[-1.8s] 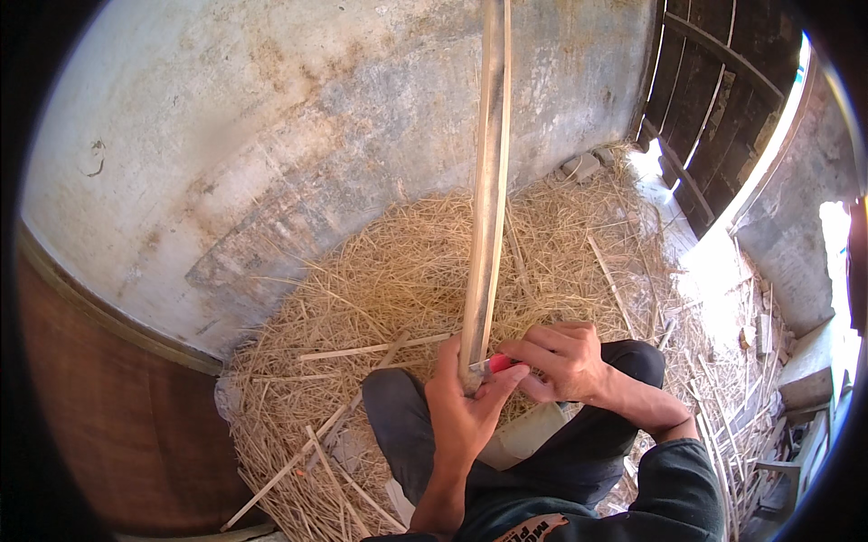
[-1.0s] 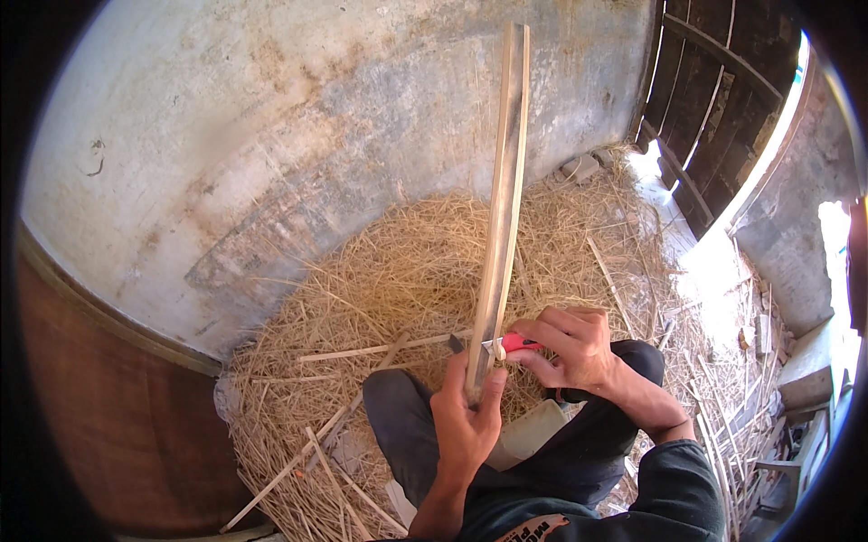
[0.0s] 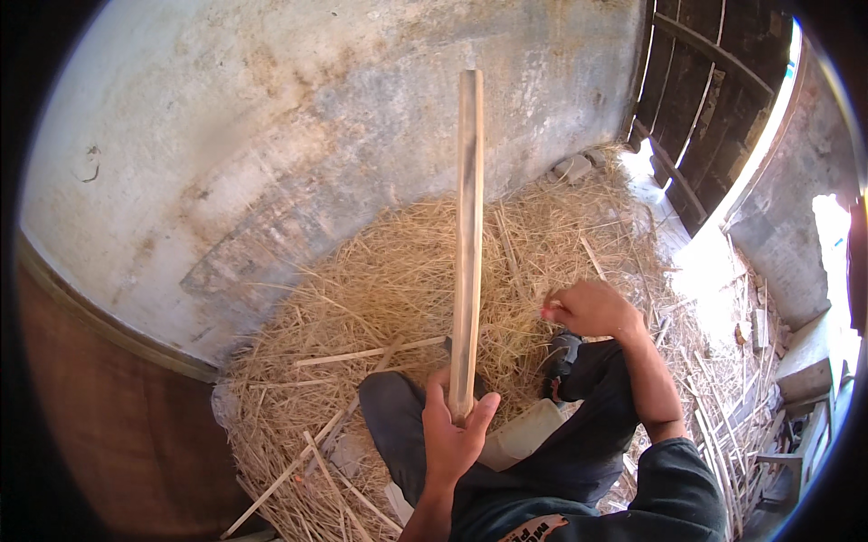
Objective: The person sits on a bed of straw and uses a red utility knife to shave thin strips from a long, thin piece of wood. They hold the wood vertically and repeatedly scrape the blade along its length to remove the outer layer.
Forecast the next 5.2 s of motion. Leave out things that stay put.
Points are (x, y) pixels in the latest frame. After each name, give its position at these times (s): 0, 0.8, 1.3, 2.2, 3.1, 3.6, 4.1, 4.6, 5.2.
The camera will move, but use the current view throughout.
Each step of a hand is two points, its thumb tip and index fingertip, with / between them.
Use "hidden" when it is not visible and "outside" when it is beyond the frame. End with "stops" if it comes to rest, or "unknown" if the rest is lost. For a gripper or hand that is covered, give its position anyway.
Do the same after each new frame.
long split bamboo strip: (468, 244) (479, 204) (482, 204) (489, 202) (492, 206) (541, 252) (500, 249) (463, 223) (445, 211)
red utility knife: (548, 313) (500, 368) (497, 368) (494, 363) (499, 354) (566, 256) (563, 270) (499, 357) (500, 370)
left hand: (494, 392)/(464, 369) (533, 379)/(463, 339) (530, 367)/(463, 339) (521, 361)/(463, 335) (514, 363)/(472, 338) (524, 389)/(495, 373) (504, 380)/(491, 370) (508, 370)/(467, 345) (516, 373)/(477, 347)
right hand: (546, 305)/(552, 300) (508, 378)/(501, 355) (515, 373)/(496, 354) (506, 370)/(498, 352) (512, 362)/(503, 337) (553, 261)/(561, 248) (545, 279)/(548, 265) (502, 366)/(497, 350) (509, 374)/(496, 358)

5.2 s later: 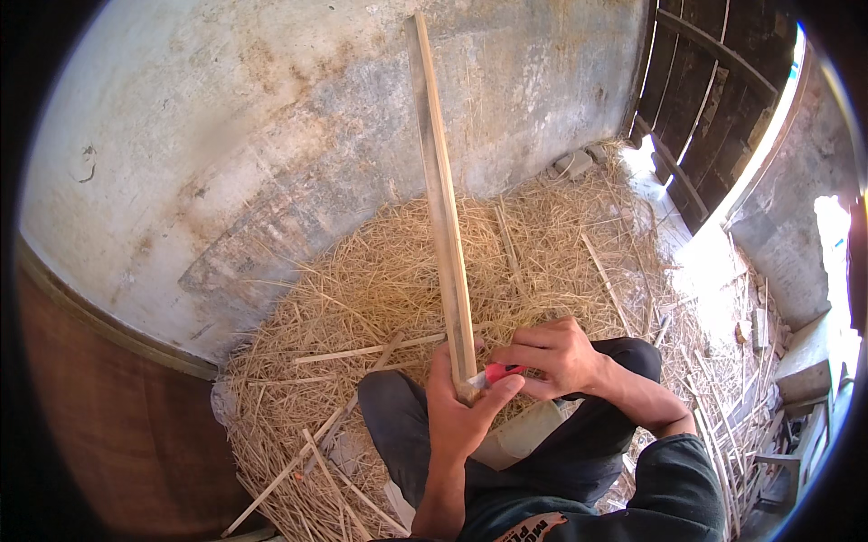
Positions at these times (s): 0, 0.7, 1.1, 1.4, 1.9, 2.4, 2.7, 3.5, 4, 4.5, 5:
long split bamboo strip: (443, 210) (458, 211) (467, 209) (472, 211) (484, 227) (495, 242) (545, 299) (511, 259) (494, 229) (466, 213) (468, 216)
red utility knife: (499, 373) (496, 369) (497, 365) (500, 363) (513, 335) (523, 320) (591, 208) (533, 296) (512, 337) (496, 369) (493, 368)
left hand: (516, 376)/(476, 349) (517, 371)/(492, 343) (511, 371)/(491, 348) (506, 369)/(492, 350) (505, 382)/(503, 367) (504, 393)/(509, 381) (520, 428)/(526, 415) (506, 393)/(501, 402) (520, 380)/(486, 369) (510, 374)/(471, 354) (501, 371)/(476, 373)
right hand: (508, 377)/(495, 360) (507, 371)/(496, 359) (512, 368)/(497, 350) (508, 370)/(495, 348) (509, 352)/(512, 325) (517, 330)/(518, 312) (580, 221)/(582, 216) (503, 315)/(495, 304) (506, 352)/(507, 331) (502, 379)/(494, 359) (496, 379)/(500, 363)

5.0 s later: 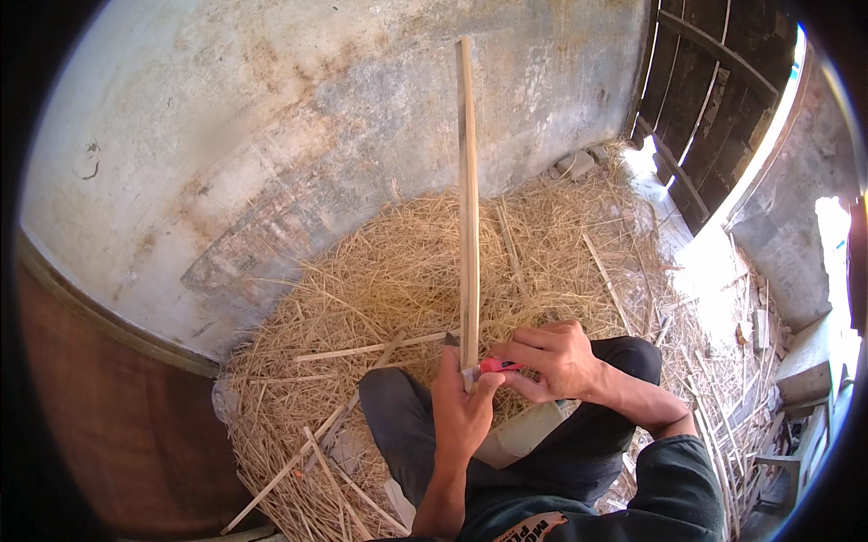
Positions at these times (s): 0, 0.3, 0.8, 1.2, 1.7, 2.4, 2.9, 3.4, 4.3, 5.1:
long split bamboo strip: (469, 214) (475, 220) (527, 259) (491, 248) (462, 218) (522, 262) (495, 295) (461, 238) (521, 279) (452, 307)
red utility knife: (494, 364) (498, 358) (552, 270) (536, 307) (492, 369) (552, 271) (579, 204) (489, 360) (553, 253) (547, 259)
left hand: (501, 367)/(477, 370) (505, 368)/(477, 372) (519, 397)/(501, 404) (504, 384)/(481, 389) (505, 367)/(473, 365) (514, 393)/(500, 403) (478, 414)/(478, 432) (462, 382)/(475, 395) (499, 410)/(494, 424) (451, 411)/(447, 418)
right hand: (497, 376)/(501, 359) (498, 372)/(499, 352) (542, 281)/(547, 265) (524, 321)/(527, 304) (500, 376)/(493, 361) (543, 277)/(545, 263) (578, 208)/(575, 213) (486, 375)/(488, 353) (545, 260)/(545, 250) (549, 266)/(548, 247)

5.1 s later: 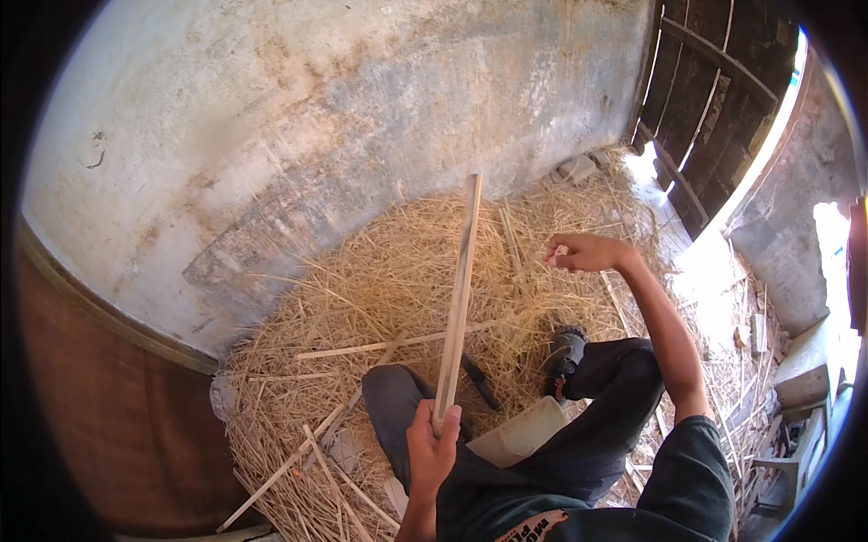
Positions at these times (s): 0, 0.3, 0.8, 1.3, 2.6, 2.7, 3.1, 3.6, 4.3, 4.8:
long split bamboo strip: (458, 304) (459, 297) (467, 273) (514, 231) (505, 225) (507, 231) (497, 245) (495, 253) (524, 318) (515, 299)
red utility knife: (551, 259) (547, 269) (537, 257) (547, 287) (519, 335) (527, 320) (518, 322) (516, 322) (583, 196) (559, 249)
left hand: (457, 407)/(452, 414) (460, 405)/(455, 409) (469, 396)/(463, 396) (498, 374)/(483, 367) (510, 365)/(487, 365) (509, 368)/(493, 372) (497, 376)/(488, 384) (494, 386)/(485, 396) (500, 439)/(488, 445) (491, 424)/(485, 432)
right hand: (553, 266)/(552, 248) (548, 279)/(540, 256) (535, 271)/(536, 258) (504, 307)/(511, 299) (511, 353)/(514, 331) (516, 338)/(519, 316) (510, 340)/(518, 316) (512, 331)/(517, 313) (574, 194)/(579, 191) (537, 252)/(520, 255)

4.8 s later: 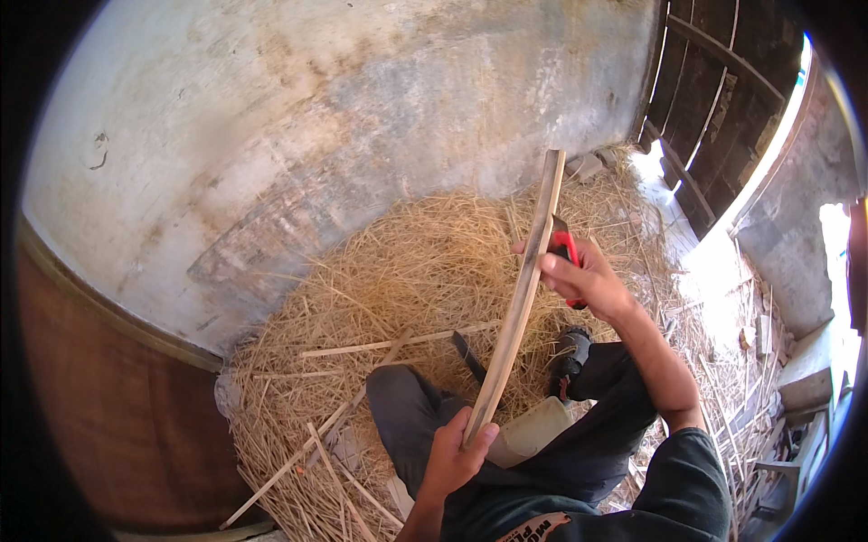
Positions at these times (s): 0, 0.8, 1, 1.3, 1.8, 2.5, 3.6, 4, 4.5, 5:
long split bamboo strip: (521, 301) (501, 226) (504, 212) (498, 208) (522, 252) (487, 250) (497, 236) (523, 298) (502, 324) (485, 254)
red utility knife: (566, 251) (550, 297) (523, 332) (508, 338) (548, 263) (507, 321) (499, 343) (577, 218) (595, 217) (531, 273)
left hand: (495, 426)/(488, 433) (482, 367)/(486, 354) (485, 359)/(485, 346) (486, 354)/(484, 342) (496, 376)/(496, 368) (477, 374)/(476, 364) (478, 361)/(473, 357) (489, 404)/(484, 400) (464, 423)/(470, 425) (461, 373)/(485, 379)
right hand: (543, 253)/(525, 255) (531, 317)/(532, 284) (512, 353)/(515, 316) (506, 353)/(510, 325) (541, 271)/(543, 252) (511, 328)/(510, 311) (499, 356)/(503, 332) (564, 230)/(568, 219) (590, 216)/(598, 219) (524, 289)/(523, 267)

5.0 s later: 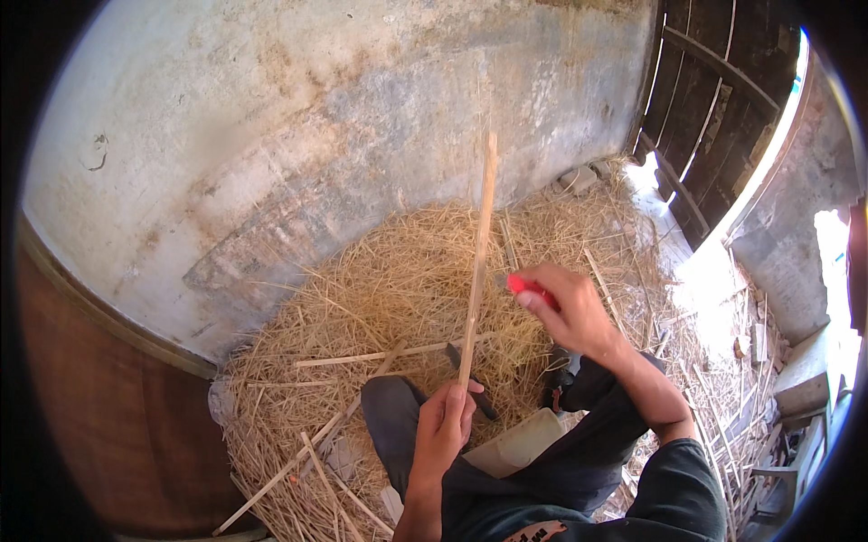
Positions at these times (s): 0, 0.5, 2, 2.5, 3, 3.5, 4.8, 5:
long split bamboo strip: (479, 268) (483, 239) (463, 330) (513, 282) (500, 254) (496, 231) (510, 321) (537, 351)
red utility knife: (525, 287) (490, 357) (576, 220) (545, 271) (540, 287) (506, 346) (568, 220) (628, 181)
left hand: (455, 385)/(479, 391) (472, 369)/(476, 368) (442, 429)/(455, 439) (479, 398)/(482, 399) (488, 377)/(482, 369) (491, 366)/(479, 358) (488, 424)/(481, 429) (492, 443)/(483, 447)
right hand: (518, 303)/(517, 281) (490, 371)/(493, 347) (566, 224)/(567, 218) (514, 290)/(504, 273) (537, 296)/(527, 271) (506, 361)/(508, 336) (565, 217)/(572, 207) (619, 180)/(622, 181)

